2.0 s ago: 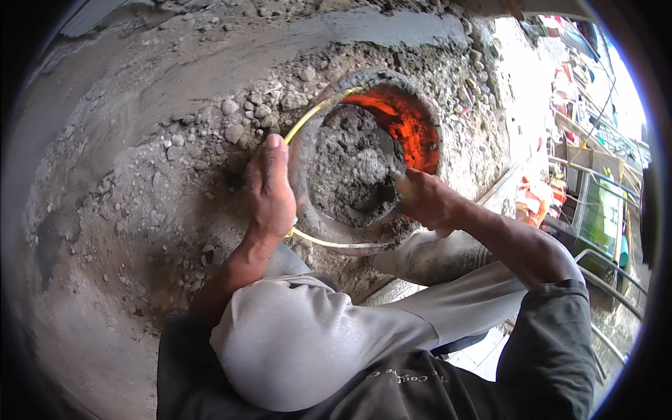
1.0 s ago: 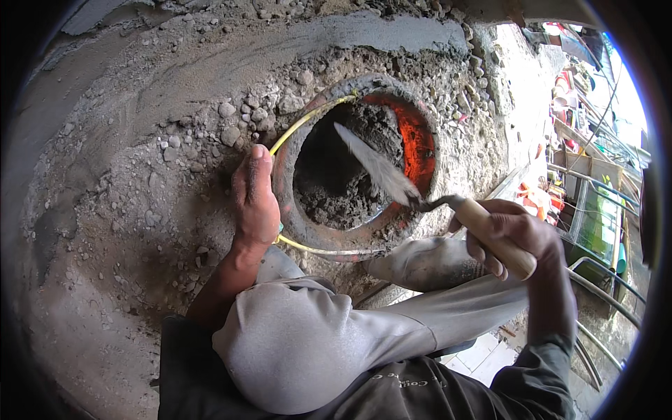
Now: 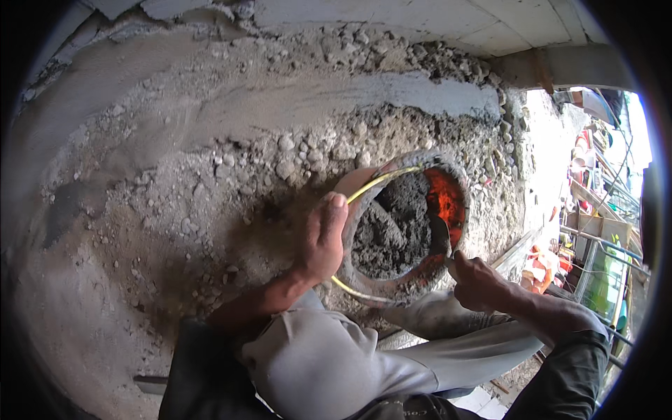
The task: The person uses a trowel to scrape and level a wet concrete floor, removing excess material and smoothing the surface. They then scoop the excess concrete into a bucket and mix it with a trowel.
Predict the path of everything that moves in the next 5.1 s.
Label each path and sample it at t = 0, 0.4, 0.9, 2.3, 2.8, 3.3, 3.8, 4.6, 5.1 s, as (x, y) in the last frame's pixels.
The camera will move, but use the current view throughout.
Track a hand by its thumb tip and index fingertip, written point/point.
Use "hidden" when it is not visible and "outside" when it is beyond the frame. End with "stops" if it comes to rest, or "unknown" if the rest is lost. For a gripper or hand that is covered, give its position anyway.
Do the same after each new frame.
wooden-handled trowel: (445, 248) (421, 276) (401, 277) (454, 214) (420, 278) (391, 269) (449, 259) (437, 219) (400, 278)
left hand: (339, 200)/(342, 220) (347, 196)/(356, 209) (330, 173)/(338, 194) (339, 183)/(341, 177) (334, 182)/(341, 179) (328, 175)/(340, 185) (336, 177)/(342, 187) (338, 172)/(345, 170) (330, 172)/(338, 185)
right hand: (462, 279)/(454, 263) (438, 316)/(436, 307) (409, 308)/(402, 301) (474, 230)/(469, 218) (443, 301)/(426, 283) (395, 292)/(386, 289) (489, 284)/(478, 277) (454, 242)/(448, 228) (408, 310)/(401, 302)

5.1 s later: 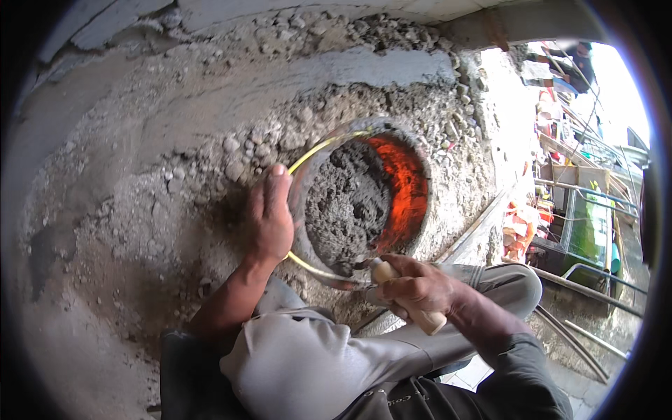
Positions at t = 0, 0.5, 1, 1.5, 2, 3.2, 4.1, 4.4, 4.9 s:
orange bucket with yellow handle: (359, 202) (371, 200) (368, 205) (309, 219) (274, 241) stops
wooden-handled trowel: (374, 265) (395, 236) (411, 215) (352, 243) (315, 281) (314, 279) (313, 275) (315, 278) (313, 282)
small grey stone: hidden hidden hidden (491, 56) (491, 56) (491, 56) (469, 48) (491, 62) (477, 61)
left hand: (278, 169)/(291, 179) (280, 169)/(287, 171) (273, 177)/(276, 175) (211, 193)/(217, 202) (187, 223)/(185, 236) (190, 222)/(190, 233) (194, 211)/(199, 221) (189, 218)/(189, 231) (187, 221)/(189, 231)
right hand: (388, 296)/(380, 289) (431, 268)/(423, 258) (415, 241)/(425, 233) (459, 110)/(458, 107) (450, 55)/(448, 50) (483, 72)/(493, 73) (448, 46)/(450, 48) (462, 57)/(467, 60) (453, 56)/(454, 59)

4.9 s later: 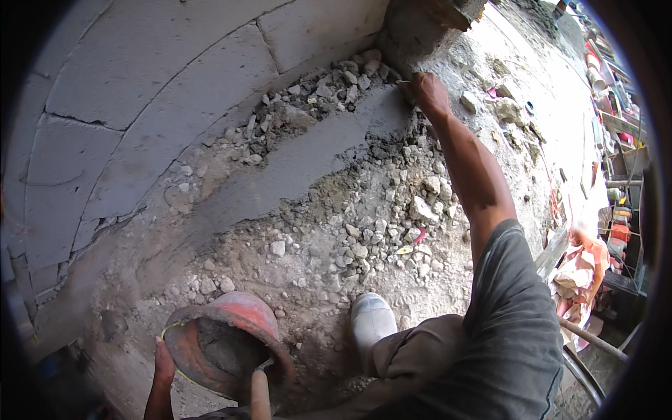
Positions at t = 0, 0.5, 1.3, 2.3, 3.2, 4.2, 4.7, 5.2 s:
orange bucket with yellow handle: (229, 344) (229, 345) (243, 346) (236, 354) (270, 304) (236, 293) (235, 300) (231, 316)
wooden-handled trowel: (258, 374) (260, 372) (296, 357) (322, 306) (334, 306) (321, 282) (331, 116) (291, 252)
left hand: (156, 337)/(170, 335) (157, 336)/(168, 334) (171, 351)/(181, 347) (191, 308)/(216, 317) (197, 297)/(214, 301) (151, 269)/(169, 272) (154, 289)/(170, 284) (180, 288)/(191, 293)
right hand: (407, 82)/(414, 84) (419, 96)/(418, 99) (340, 258)/(356, 246) (340, 304)/(336, 293) (360, 308)/(351, 293) (352, 302)/(363, 285) (347, 136)/(341, 148) (312, 258)/(318, 254)

